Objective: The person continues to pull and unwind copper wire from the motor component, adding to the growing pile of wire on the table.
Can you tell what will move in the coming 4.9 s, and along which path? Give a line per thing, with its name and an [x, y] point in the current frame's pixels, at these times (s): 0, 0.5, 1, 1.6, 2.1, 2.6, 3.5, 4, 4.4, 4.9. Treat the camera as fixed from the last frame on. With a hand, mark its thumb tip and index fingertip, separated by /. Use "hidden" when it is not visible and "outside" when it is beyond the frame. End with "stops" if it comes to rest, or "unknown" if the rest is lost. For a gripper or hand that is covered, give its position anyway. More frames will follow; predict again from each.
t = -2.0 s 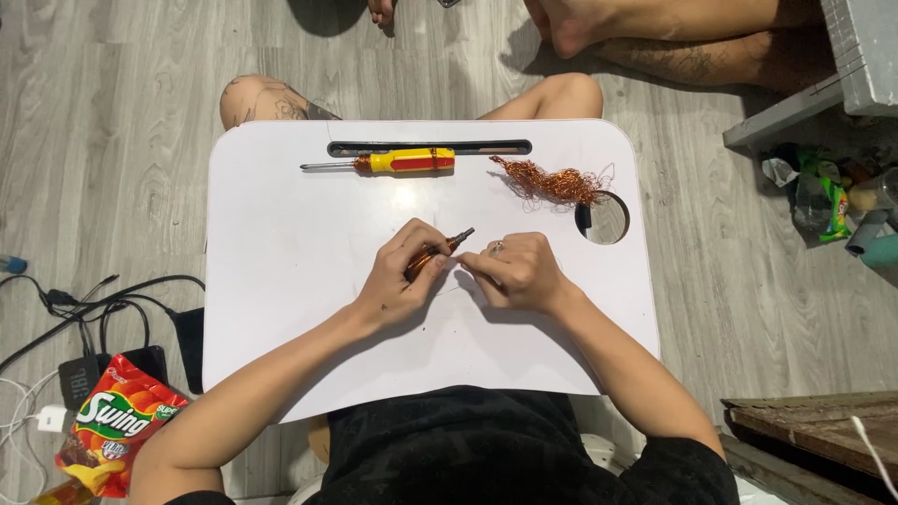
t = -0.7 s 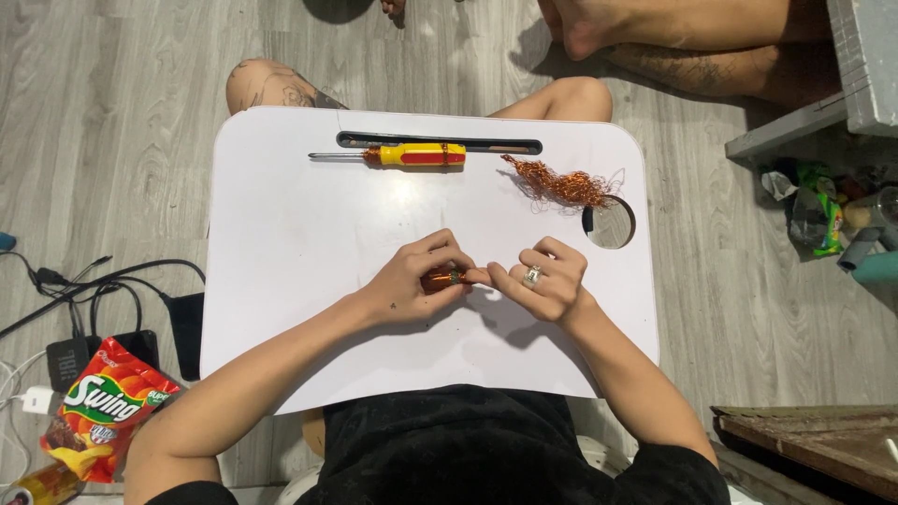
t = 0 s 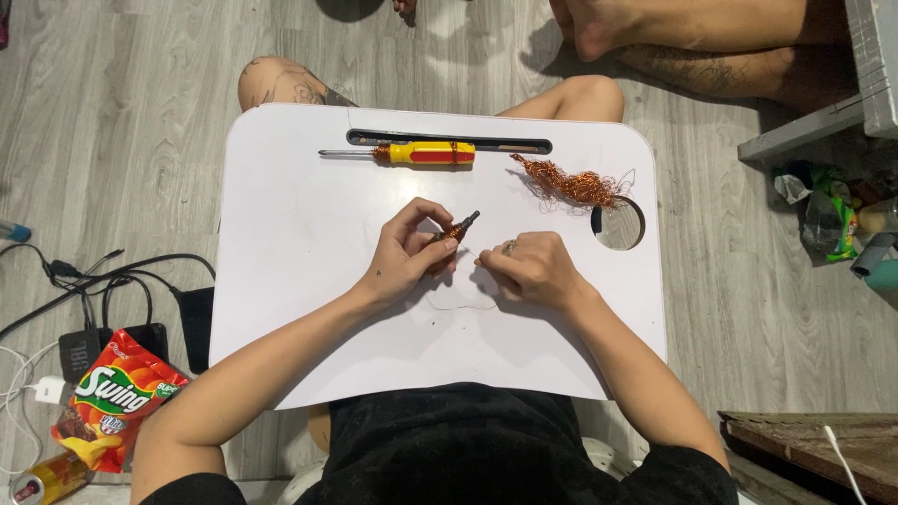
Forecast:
copper-wound motor armature: [445, 240] [454, 273] [459, 277] [449, 237] [461, 268] [457, 272] [452, 242] [461, 266] [459, 279] [459, 284]
thin copper wire strand: [456, 304] hidden hidden [458, 285] hidden hidden hidden hidden hidden hidden
left hand: [453, 242]/[452, 226] [474, 286]/[476, 230] [480, 293]/[482, 270] [453, 232]/[456, 226] [474, 277]/[486, 251] [476, 287]/[480, 265] [458, 232]/[458, 239] [475, 279]/[475, 240] [477, 292]/[482, 271] [479, 302]/[481, 284]
right hand: [483, 255]/[482, 263] [481, 253]/[484, 255] [483, 244]/[500, 249] [475, 253]/[481, 258] [478, 244]/[515, 254] [482, 245]/[514, 255] [473, 259]/[474, 262] [474, 246]/[485, 251] [476, 260]/[493, 257] [476, 269]/[496, 268]

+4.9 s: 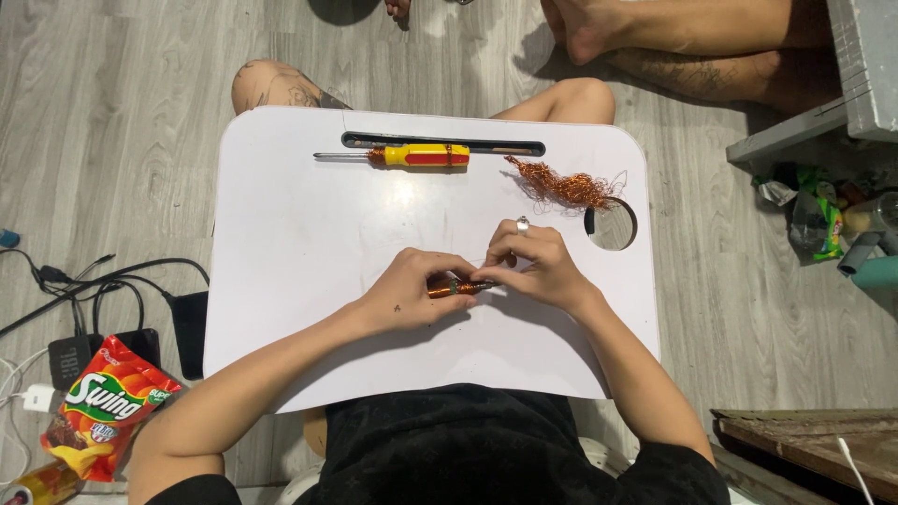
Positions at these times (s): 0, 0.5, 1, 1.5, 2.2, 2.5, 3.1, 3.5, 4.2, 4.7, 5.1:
copper-wound motor armature: [455, 286] [446, 265] [415, 248] [400, 244] [378, 221] [381, 227] [367, 209] [379, 216] [350, 195] [374, 216] [390, 236]
thin copper wire strand: hidden hidden hidden hidden [424, 267] [424, 283] [427, 281] [429, 280] [436, 276] [441, 273] [445, 274]
left hand: [475, 303]/[477, 286] [462, 271]/[468, 263] [417, 212]/[435, 195] [385, 196]/[402, 188] [344, 181]/[355, 169] [350, 194]/[360, 184] [330, 177]/[339, 169] [344, 180]/[352, 173] [309, 162]/[318, 155] [343, 180]/[352, 172] [373, 189]/[383, 183]
right hand: [472, 271]/[491, 269] [468, 260]/[481, 262] [453, 270]/[449, 279] [448, 313]/[442, 313] [455, 344]/[456, 330] [446, 328]/[455, 329] [437, 338]/[436, 335] [460, 322]/[449, 333] [449, 334]/[435, 341] [476, 300]/[463, 316] [491, 294]/[482, 307]

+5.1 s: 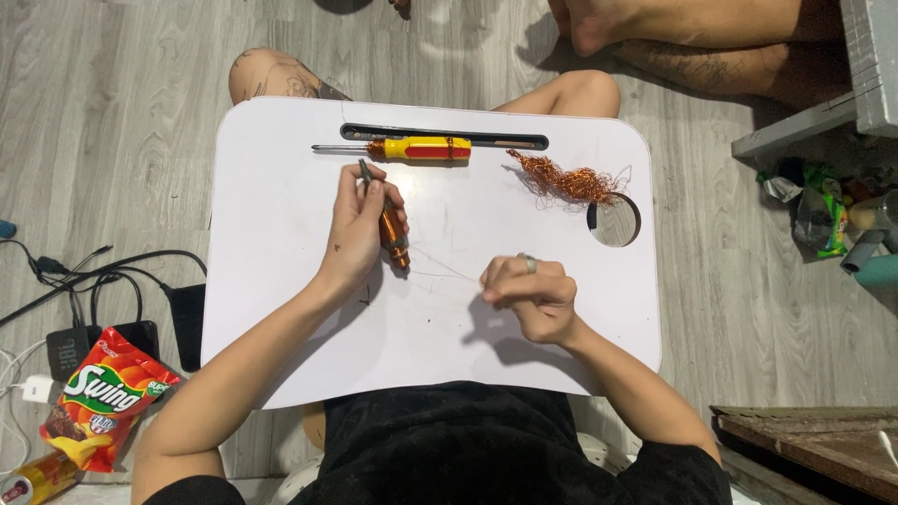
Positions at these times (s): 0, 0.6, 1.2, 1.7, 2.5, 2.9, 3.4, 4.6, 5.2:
copper-wound motor armature: [390, 230] [375, 208] [363, 202] [363, 203] [371, 205] [361, 191] [370, 212] [337, 183] [329, 178]
thin copper wire strand: [446, 269] [429, 254] [419, 260] [411, 262] [442, 251] [474, 204] [479, 175] [449, 224] [441, 216]
left hand: [374, 182]/[383, 176] [352, 167]/[358, 162] [327, 168]/[334, 158] [327, 168]/[336, 158] [342, 165]/[352, 158] [326, 156]/[334, 147] [347, 166]/[360, 161] [300, 149]/[299, 142] [290, 155]/[291, 155]
right hand: [493, 289]/[484, 304] [496, 270]/[481, 289] [445, 308]/[442, 307] [437, 287]/[420, 289] [509, 224]/[488, 222] [478, 276]/[461, 283] [559, 197]/[539, 189] [563, 208]/[543, 211] [534, 226]/[519, 231]

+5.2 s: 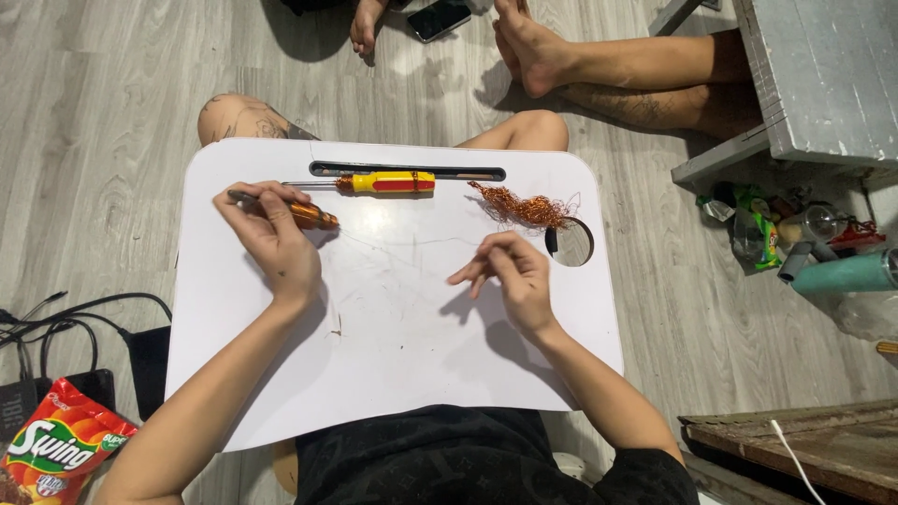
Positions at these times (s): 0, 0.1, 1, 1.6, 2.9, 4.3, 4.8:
copper-wound motor armature: [297, 212] [296, 208] [328, 226] [352, 244] [388, 285] [411, 301] [416, 302]
thin copper wire strand: [407, 244] [399, 262] [425, 246] hidden hidden hidden hidden
left hand: [260, 191]/[260, 191] [262, 189]/[262, 192] [308, 184]/[308, 179] [323, 207]/[326, 202] [397, 249]/[407, 237] [418, 319]/[429, 290] [423, 318]/[437, 294]
right hand: [494, 250]/[481, 255] [472, 265]/[461, 274] [538, 209]/[530, 188] [404, 291]/[384, 271] [411, 288]/[403, 290] [455, 281]/[447, 275] [445, 280]/[458, 273]

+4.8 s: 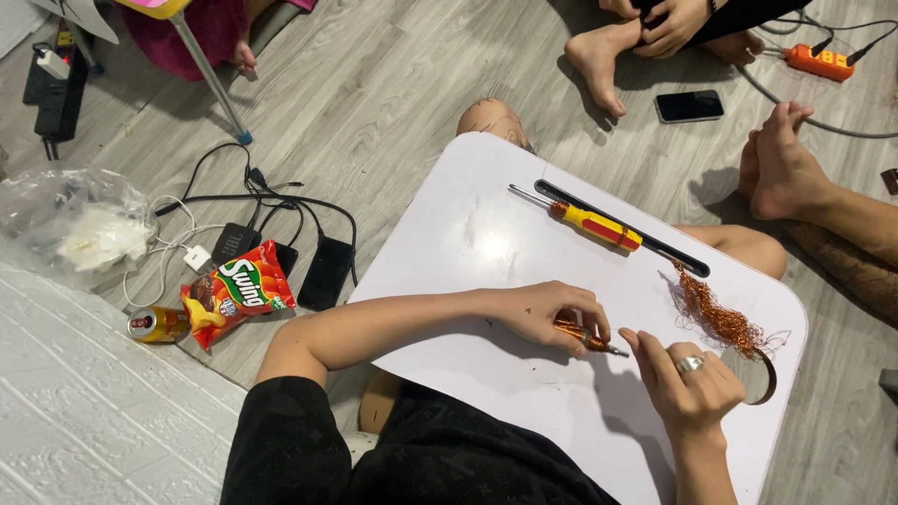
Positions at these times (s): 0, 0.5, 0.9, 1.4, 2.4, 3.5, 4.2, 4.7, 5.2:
copper-wound motor armature: [582, 337] [588, 300] [583, 337] [591, 308] [588, 345] [593, 305] [591, 347] [591, 329] [601, 304]
thin copper wire strand: hidden [541, 358] [538, 366] [549, 363] hidden [567, 357] hidden hidden [581, 367]
left hand: [582, 355]/[605, 341] [597, 319]/[609, 302] [580, 363]/[610, 318] [603, 333]/[607, 317] [590, 364]/[620, 329] [602, 326]/[620, 295] [587, 374]/[613, 330] [604, 359]/[621, 337] [609, 320]/[607, 311]
right hand: [624, 334]/[641, 334] [622, 334]/[607, 333] [619, 327]/[624, 334] [622, 335]/[622, 340] [624, 321]/[636, 334] [620, 331]/[626, 342] [620, 330]/[623, 329] [631, 331]/[633, 337] [624, 322]/[620, 320]

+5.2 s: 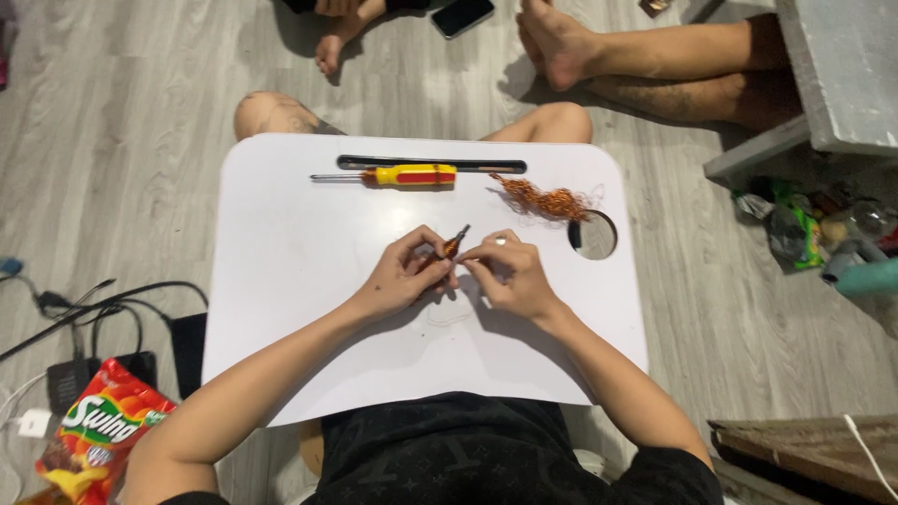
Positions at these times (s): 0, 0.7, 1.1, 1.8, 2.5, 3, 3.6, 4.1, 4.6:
copper-wound motor armature: [438, 254] [437, 289] [444, 298] [437, 278] [445, 286] [448, 296] [442, 285] [427, 262] [426, 258]
left hand: [452, 264]/[446, 258] [449, 299]/[447, 279] [453, 319]/[459, 277] [454, 290]/[450, 280] [452, 300]/[456, 252] [462, 315]/[465, 285] [463, 293]/[460, 281] [448, 272]/[436, 249] [447, 262]/[445, 229]
right hand: [463, 260]/[458, 260] [472, 260]/[467, 257] [460, 274]/[501, 269] [458, 276]/[496, 283] [462, 263]/[471, 269] [461, 272]/[475, 272] [464, 274]/[480, 277] [450, 278]/[454, 281] [455, 260]/[460, 266]

